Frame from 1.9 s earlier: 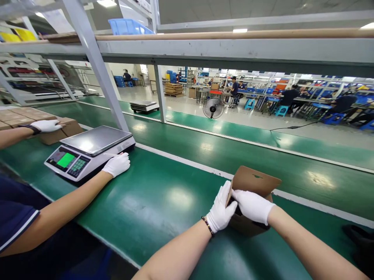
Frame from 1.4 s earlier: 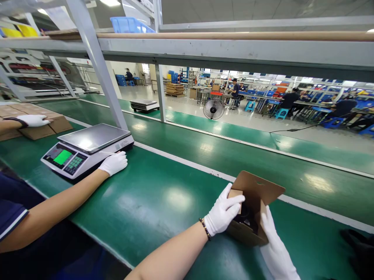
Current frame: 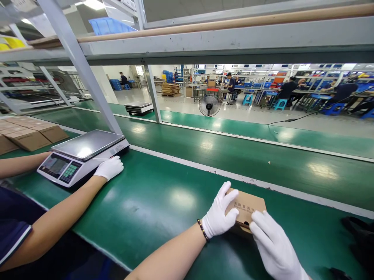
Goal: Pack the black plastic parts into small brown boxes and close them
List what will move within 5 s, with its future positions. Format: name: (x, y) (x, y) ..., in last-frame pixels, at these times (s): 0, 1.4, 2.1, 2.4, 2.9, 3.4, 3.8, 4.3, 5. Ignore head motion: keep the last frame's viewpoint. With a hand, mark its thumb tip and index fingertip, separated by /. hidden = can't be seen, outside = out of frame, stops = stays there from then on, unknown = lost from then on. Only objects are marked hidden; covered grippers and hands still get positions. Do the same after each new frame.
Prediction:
small brown cardboard box: (245, 212) (105, 142) stops
black plastic part: (338, 275) (338, 275) (282, 220) (267, 205) (250, 199) (244, 198) (245, 200) (242, 199) (241, 199)
left hand: (235, 211)/(238, 192) (229, 207)/(233, 196) (225, 195)/(228, 191) (223, 193)/(225, 190) (221, 193)/(224, 191) (221, 194)/(223, 192) (224, 195)/(225, 193) (221, 193)/(224, 192) (221, 193)/(225, 191)
right hand: (257, 234)/(251, 225) (205, 205)/(209, 197) (318, 252)/(323, 261) (253, 204)/(253, 204) (224, 204)/(230, 202) (219, 205)/(223, 204) (220, 206)/(223, 206) (227, 205)/(226, 206) (231, 205)/(231, 200)

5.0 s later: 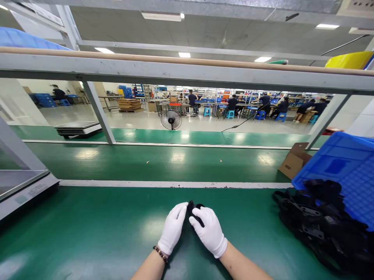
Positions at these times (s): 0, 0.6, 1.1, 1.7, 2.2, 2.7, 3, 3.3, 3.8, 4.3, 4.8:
small brown cardboard box: (294, 163) (294, 163) (294, 163) (294, 163) (294, 163) (294, 163) (294, 163) (294, 163) (294, 163) (294, 163) (203, 160)
black plastic part: (193, 210) (192, 210) (192, 214) (192, 213) (192, 213) (192, 214) (192, 214) (192, 214) (195, 208) (222, 155) (210, 167)
right hand: (193, 219)/(193, 213) (190, 222)/(190, 215) (190, 223)/(190, 218) (192, 221)/(192, 215) (190, 223)/(191, 216) (190, 223)/(191, 216) (190, 223)/(192, 216) (189, 224)/(190, 217) (196, 214)/(196, 208) (222, 157)/(225, 156) (207, 165)/(210, 163)

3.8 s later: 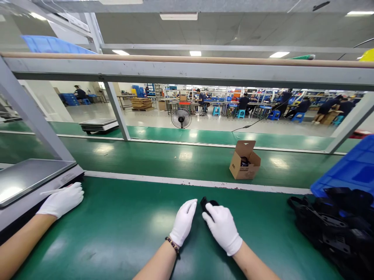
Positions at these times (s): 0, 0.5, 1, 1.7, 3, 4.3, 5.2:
small brown cardboard box: (244, 162) (244, 162) (222, 160) (202, 187) (204, 218) (208, 212) (105, 201)
black plastic part: (207, 205) (236, 155) (225, 166) (206, 186) hidden hidden hidden
left hand: (194, 204)/(198, 201) (197, 203)/(200, 202) (199, 204)/(204, 204) (198, 205)/(190, 189) (211, 234)/(198, 199) (205, 216)/(198, 192) unknown
right hand: (206, 212)/(206, 206) (233, 157)/(236, 156) (218, 165)/(220, 162) (213, 194)/(212, 196) (221, 228)/(220, 202) (212, 228)/(210, 222) unknown

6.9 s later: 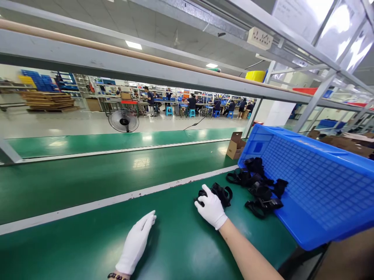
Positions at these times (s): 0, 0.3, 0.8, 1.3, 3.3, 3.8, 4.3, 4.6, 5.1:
small brown cardboard box: (236, 146) (236, 146) (236, 146) (236, 146) (236, 146) (171, 156) (145, 173) (81, 233) (99, 238)
black plastic part: (203, 196) (198, 199) (197, 195) (182, 209) hidden hidden (176, 165) (146, 214) (159, 212)
left hand: (151, 216)/(154, 213) (152, 217)/(154, 213) (152, 217)/(154, 213) (152, 218)/(155, 214) (155, 217)/(161, 213) (158, 219)/(163, 215) (157, 216)/(157, 207) (146, 217)/(128, 205) (151, 219)/(144, 199)
right hand: (197, 201)/(199, 203) (183, 220)/(186, 210) (200, 201)/(198, 191) (178, 230)/(181, 211) unknown

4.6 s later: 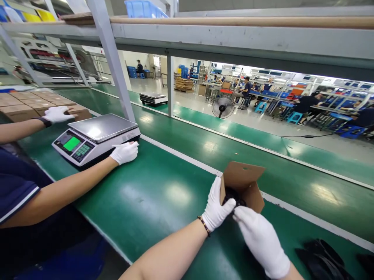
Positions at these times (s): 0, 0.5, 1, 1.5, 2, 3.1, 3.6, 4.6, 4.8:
small brown cardboard box: (241, 193) (269, 217) (260, 227) (264, 223) (257, 219) (100, 120) stops
small brown cardboard box: hidden outside outside outside outside outside outside (292, 173) (287, 172)
black plastic part: (234, 198) (246, 208) hidden hidden hidden hidden hidden hidden hidden
black plastic part: (265, 258) (265, 258) (265, 258) (265, 258) (265, 258) (254, 247) (253, 236) (276, 179) (279, 173)
left hand: (234, 201)/(221, 179) (239, 207)/(236, 185) (249, 234)/(246, 207) (243, 212)/(245, 210) (239, 210)/(236, 187) (249, 240)/(248, 214) (231, 204)/(232, 189) (234, 204)/(234, 192) (235, 204)/(235, 193)
right hand: (240, 218)/(236, 215) (253, 210)/(265, 193) (257, 237)/(257, 210) (258, 233)/(252, 218) (250, 230)/(248, 218) (242, 211)/(234, 205) (233, 248)/(239, 232) (273, 172)/(276, 171) (281, 173)/(283, 176)

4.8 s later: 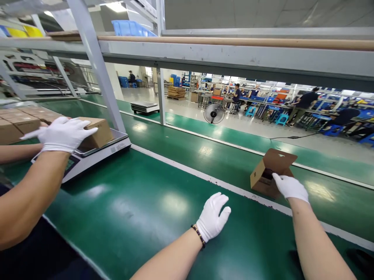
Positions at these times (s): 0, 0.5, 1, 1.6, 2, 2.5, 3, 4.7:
small brown cardboard box: (271, 174) (244, 202) (253, 228) (250, 238) (249, 232) (246, 233) (243, 231) (171, 192)
black plastic part: (268, 174) (241, 203) (248, 231) hidden hidden hidden hidden hidden
left hand: (227, 210)/(227, 199) (232, 216)/(221, 190) (232, 216)/(237, 203) (244, 254)/(243, 217) (242, 238)/(240, 216) (235, 226)/(235, 203) (234, 227)/(228, 196) (246, 240)/(250, 232)
right hand: (270, 174)/(273, 177) (252, 211)/(247, 212) (258, 232)/(267, 211) (250, 255)/(253, 225) (259, 250)/(254, 236) (256, 252)/(251, 241) (245, 245)/(244, 235) (214, 231)/(209, 225)

